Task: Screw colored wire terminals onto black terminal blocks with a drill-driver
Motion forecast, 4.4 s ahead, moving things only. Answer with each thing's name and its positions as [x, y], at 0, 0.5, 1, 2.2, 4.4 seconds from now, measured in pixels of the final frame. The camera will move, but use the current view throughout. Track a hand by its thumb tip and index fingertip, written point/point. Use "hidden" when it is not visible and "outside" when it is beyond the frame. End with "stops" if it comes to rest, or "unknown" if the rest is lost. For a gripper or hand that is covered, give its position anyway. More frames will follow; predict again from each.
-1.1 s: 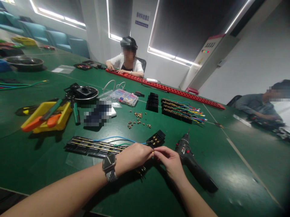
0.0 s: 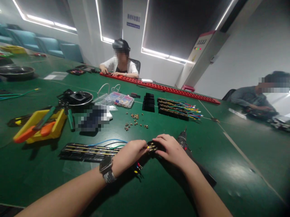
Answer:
left hand: [149, 149]/[146, 151] [148, 154]/[146, 157] [146, 153]/[147, 153] [141, 153]/[142, 156] [143, 152]/[143, 154]
right hand: [157, 151]/[153, 141] [158, 154]/[152, 150] [156, 155]/[150, 152] [189, 161]/[191, 149] unknown

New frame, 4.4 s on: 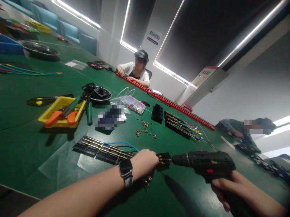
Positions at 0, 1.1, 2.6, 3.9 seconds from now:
black cordless drill-driver: hidden [215, 170] [223, 173] [224, 175]

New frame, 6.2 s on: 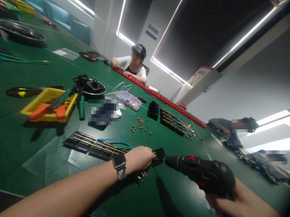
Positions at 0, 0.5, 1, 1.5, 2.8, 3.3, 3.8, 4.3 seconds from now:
black cordless drill-driver: [212, 178] [209, 162] [198, 158] [198, 152] [204, 164] [205, 166] stops
left hand: [151, 159]/[151, 162] [151, 159]/[150, 162] [151, 159]/[150, 161] [153, 164]/[151, 154] stops
right hand: [209, 196]/[208, 192] [203, 169]/[204, 173] [188, 167]/[192, 168] [188, 158]/[187, 157] [189, 165]/[190, 168] [189, 170]/[193, 171] stops

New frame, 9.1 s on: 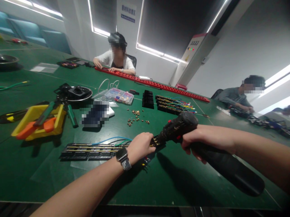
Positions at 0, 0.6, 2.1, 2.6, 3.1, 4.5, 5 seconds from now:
black cordless drill-driver: [198, 140] [198, 139] hidden hidden [222, 131] [183, 136] [186, 136]
black terminal block with brass contacts: [158, 143] [158, 143] [161, 147] [163, 144] [161, 143] [163, 145] [164, 146]
left hand: [154, 147]/[152, 143] [154, 148]/[152, 143] [155, 154]/[158, 144] [158, 152]/[156, 145] [155, 151]/[153, 144] [150, 160]/[149, 159] [156, 150]/[152, 148]

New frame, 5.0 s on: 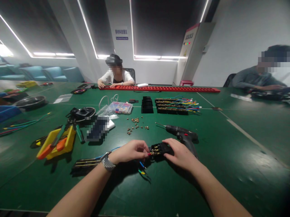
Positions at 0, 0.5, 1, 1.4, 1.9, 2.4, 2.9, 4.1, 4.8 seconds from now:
black terminal block with brass contacts: [161, 150] [158, 155] [157, 155] [158, 157] [155, 158] [155, 159] [155, 159] [156, 155] [156, 155]
black rail module with brass strips and colored wires: [101, 165] [99, 169] [97, 171] [98, 173] [102, 165] stops
left hand: [150, 156]/[148, 154] [149, 152]/[149, 152] [144, 155]/[144, 156] [147, 156]/[146, 157] [140, 142]/[141, 144] [127, 149]/[129, 148] [129, 143]/[125, 147] [144, 146]/[142, 147] [144, 146]/[141, 149]
right hand: [166, 154]/[162, 144] [161, 162]/[160, 152] [161, 161]/[157, 149] [161, 163]/[153, 152] [161, 163]/[153, 153] [161, 163]/[153, 154] [162, 164]/[153, 154] [152, 135]/[152, 132] [146, 127]/[148, 124]

